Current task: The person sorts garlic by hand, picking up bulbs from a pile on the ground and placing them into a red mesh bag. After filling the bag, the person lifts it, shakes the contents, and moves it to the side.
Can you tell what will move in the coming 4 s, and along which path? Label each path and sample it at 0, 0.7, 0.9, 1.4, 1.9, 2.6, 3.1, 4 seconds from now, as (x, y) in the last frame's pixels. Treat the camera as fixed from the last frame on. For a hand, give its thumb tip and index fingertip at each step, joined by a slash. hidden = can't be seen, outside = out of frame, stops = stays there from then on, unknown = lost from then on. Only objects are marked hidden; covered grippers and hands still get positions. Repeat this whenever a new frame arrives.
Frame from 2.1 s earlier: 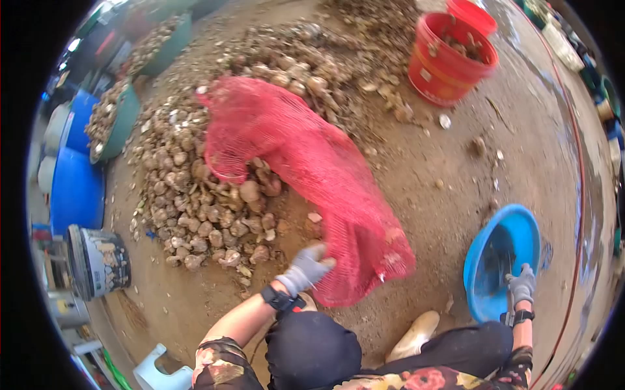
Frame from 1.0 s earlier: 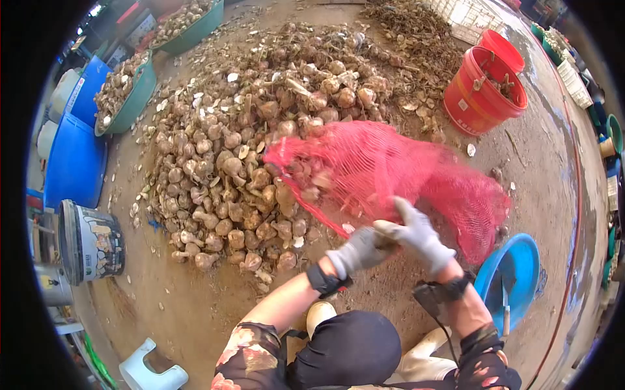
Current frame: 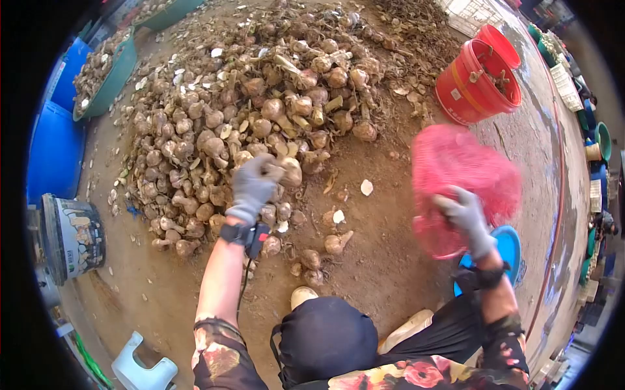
red mesh bag: (464, 185) (410, 202) (410, 192) (405, 184) (396, 195) (396, 192) (399, 193) (413, 183)
handful of garlic bulbs: (286, 172) (370, 220) (348, 171) (336, 155) stops
handful of garlic bulbs: (324, 252) (325, 249) (325, 249) (326, 247) (357, 221) hidden hidden hidden
handful of garlic bulbs: hidden hidden hidden (273, 247) (273, 247) (262, 253) (345, 223) hidden
left hand: (279, 170)/(276, 163) (372, 196)/(379, 203) (344, 164)/(346, 161) (322, 256)/(340, 234) (366, 215)/(369, 205) (273, 260)/(266, 242) (325, 230)/(315, 204) (298, 200)/(290, 158)
right hand: (442, 194)/(440, 195) (405, 205)/(389, 203) (422, 219)/(416, 207) (409, 207)/(402, 200) (412, 212)/(402, 203) (421, 203)/(410, 195) (423, 205)/(412, 195) (436, 202)/(431, 193)

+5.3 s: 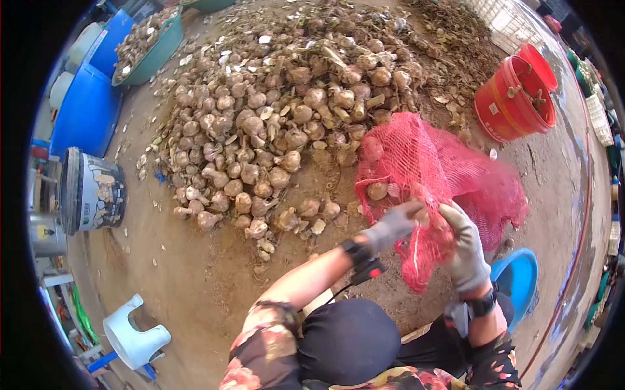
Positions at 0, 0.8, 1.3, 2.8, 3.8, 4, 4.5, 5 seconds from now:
red mesh bag: (435, 180) (426, 189) (426, 188) (437, 191) (425, 200) (423, 200) (429, 201) (420, 203)
handful of garlic bulbs: hidden hidden hidden hidden (250, 207) (251, 202) (396, 204) hidden
left hand: (427, 221)/(427, 206) (322, 212)/(327, 184) (315, 179)/(312, 167) (299, 200)/(297, 166) (264, 224)/(252, 203) (261, 223)/(268, 204) (336, 198)/(323, 168) (260, 179)/(248, 154)
right hand: (445, 213)/(442, 200) (444, 202)/(438, 194) (445, 199)/(439, 189) (446, 206)/(444, 198) (449, 218)/(446, 204) (448, 213)/(445, 201) (452, 211)/(447, 203) (448, 216)/(443, 208)

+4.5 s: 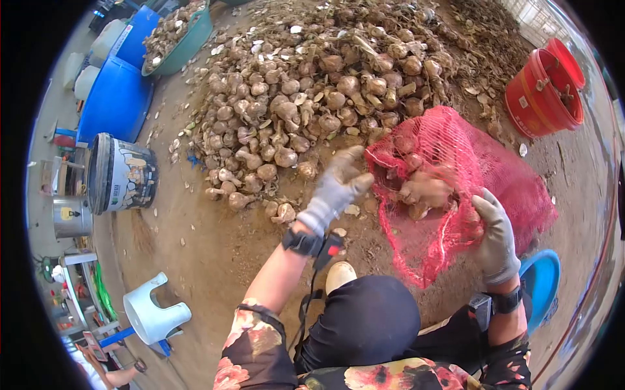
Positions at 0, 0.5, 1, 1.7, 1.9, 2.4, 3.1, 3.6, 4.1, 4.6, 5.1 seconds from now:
red mesh bag: (456, 185) (448, 188) (442, 188) (443, 187) (442, 190) (436, 182) (453, 179) (503, 215) (546, 229) (527, 169) (439, 148)
handful of garlic bulbs: hidden hidden (263, 173) (425, 195) hidden hidden hidden hidden hidden hidden hidden
handful of garlic bulbs: hidden hidden (228, 195) (228, 195) (228, 195) (227, 195) (402, 198) hidden hidden hidden hidden
handful of garlic bulbs: hidden hidden hidden hidden hidden hidden hidden hidden hidden (372, 133) (363, 111)
left hand: (367, 180)/(355, 151) (293, 162)/(281, 138) (278, 180)/(257, 162) (316, 208)/(294, 177) (293, 218)/(278, 200) (243, 210)/(227, 179) (403, 211)/(403, 183) (419, 147)/(423, 141) (400, 62)/(400, 56) (394, 143)/(391, 122) (358, 101)/(364, 102)
right hand: (478, 197)/(474, 189) (475, 202)/(470, 194) (477, 211)/(475, 195) (474, 216)/(472, 199) (473, 216)/(473, 198) (475, 217)/(479, 196) (471, 197)/(473, 189) (566, 240)/(560, 230) (595, 267)/(602, 245) (612, 182)/(620, 172) (462, 118)/(453, 108)

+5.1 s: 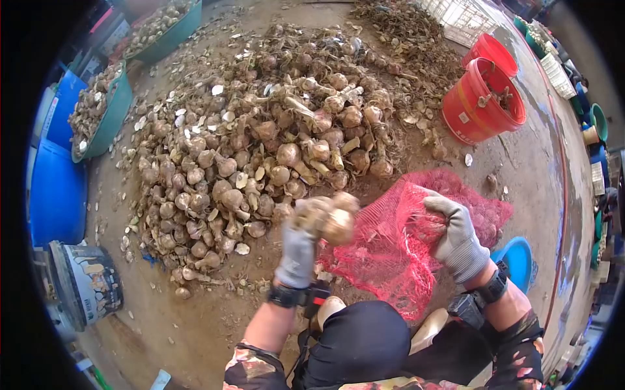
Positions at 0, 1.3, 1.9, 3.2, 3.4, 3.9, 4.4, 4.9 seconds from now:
red mesh bag: (410, 234) (445, 246) (436, 231) (437, 236) (430, 237) (456, 234) (464, 232) (418, 241)
handful of garlic bulbs: hidden hidden hidden (284, 173) (281, 176) (347, 191) (355, 262) hidden
left hand: (322, 210)/(328, 207) (336, 221)/(329, 197) (363, 167)/(362, 170) (298, 177)/(283, 165) (280, 173)/(276, 170) (358, 200)/(349, 178) (353, 249)/(369, 245) (326, 201)/(323, 194)
right hand: (430, 200)/(417, 186) (478, 198)/(460, 177) (500, 219)/(479, 200) (491, 217)/(462, 200) (477, 208)/(456, 191) (488, 224)/(463, 205) (476, 202)/(455, 185) (457, 220)/(435, 204)

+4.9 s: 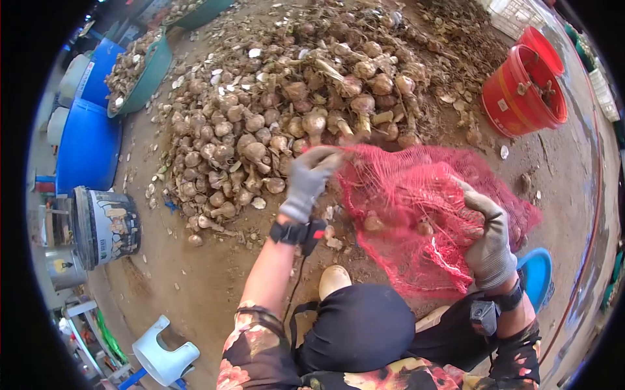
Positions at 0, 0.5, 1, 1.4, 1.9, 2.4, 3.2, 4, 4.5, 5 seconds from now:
red mesh bag: (425, 213) (407, 209) (399, 207) (399, 207) (410, 213) (398, 212) (391, 210) (391, 210) (395, 210) (396, 212)
handful of garlic bulbs: hidden (247, 153) (287, 195) hidden hidden hidden hidden hidden hidden hidden
handful of garlic bulbs: hidden hidden hidden hidden hidden hidden (259, 181) (244, 171) (249, 163) (272, 198)
left hand: (340, 159)/(339, 153) (259, 165)/(250, 149) (290, 200)/(288, 179) (292, 166)/(280, 155) (284, 171)/(280, 157) (304, 162)/(295, 132) (280, 194)/(274, 174) (256, 161)/(243, 167) (261, 160)/(248, 162) (263, 197)/(267, 192)
right hand: (472, 196)/(449, 174) (442, 188)/(424, 173) (432, 181)/(414, 166) (448, 181)/(429, 162) (442, 182)/(426, 167) (465, 179)/(444, 156) (456, 176)/(434, 154) (436, 172)/(418, 158) (435, 181)/(417, 169) (443, 182)/(426, 164)

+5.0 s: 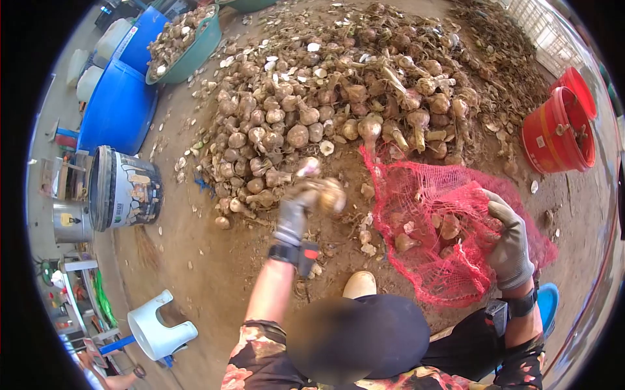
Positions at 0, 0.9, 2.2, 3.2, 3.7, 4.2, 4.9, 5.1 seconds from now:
red mesh bag: (449, 227) (451, 228) (447, 231) (451, 230) (434, 223) (435, 223) (441, 224) (441, 226)
handful of garlic bulbs: hidden (270, 172) (355, 175) (408, 219) hidden hidden hidden hidden
handful of garlic bulbs: hidden hidden hidden hidden (229, 186) (244, 202) (267, 199) (277, 176)
left hand: (316, 192)/(320, 188) (292, 193)/(279, 173) (358, 179)/(352, 171) (392, 234)/(395, 191) (239, 189)/(215, 184) (254, 207)/(234, 198) (273, 203)/(264, 187) (279, 182)/(270, 165)
right hand: (495, 206)/(482, 188) (496, 205)/(480, 189) (499, 207)/(484, 188) (495, 210)/(488, 189) (483, 218)/(484, 195) (472, 220)/(479, 193) (499, 219)/(497, 195) (501, 210)/(486, 191)

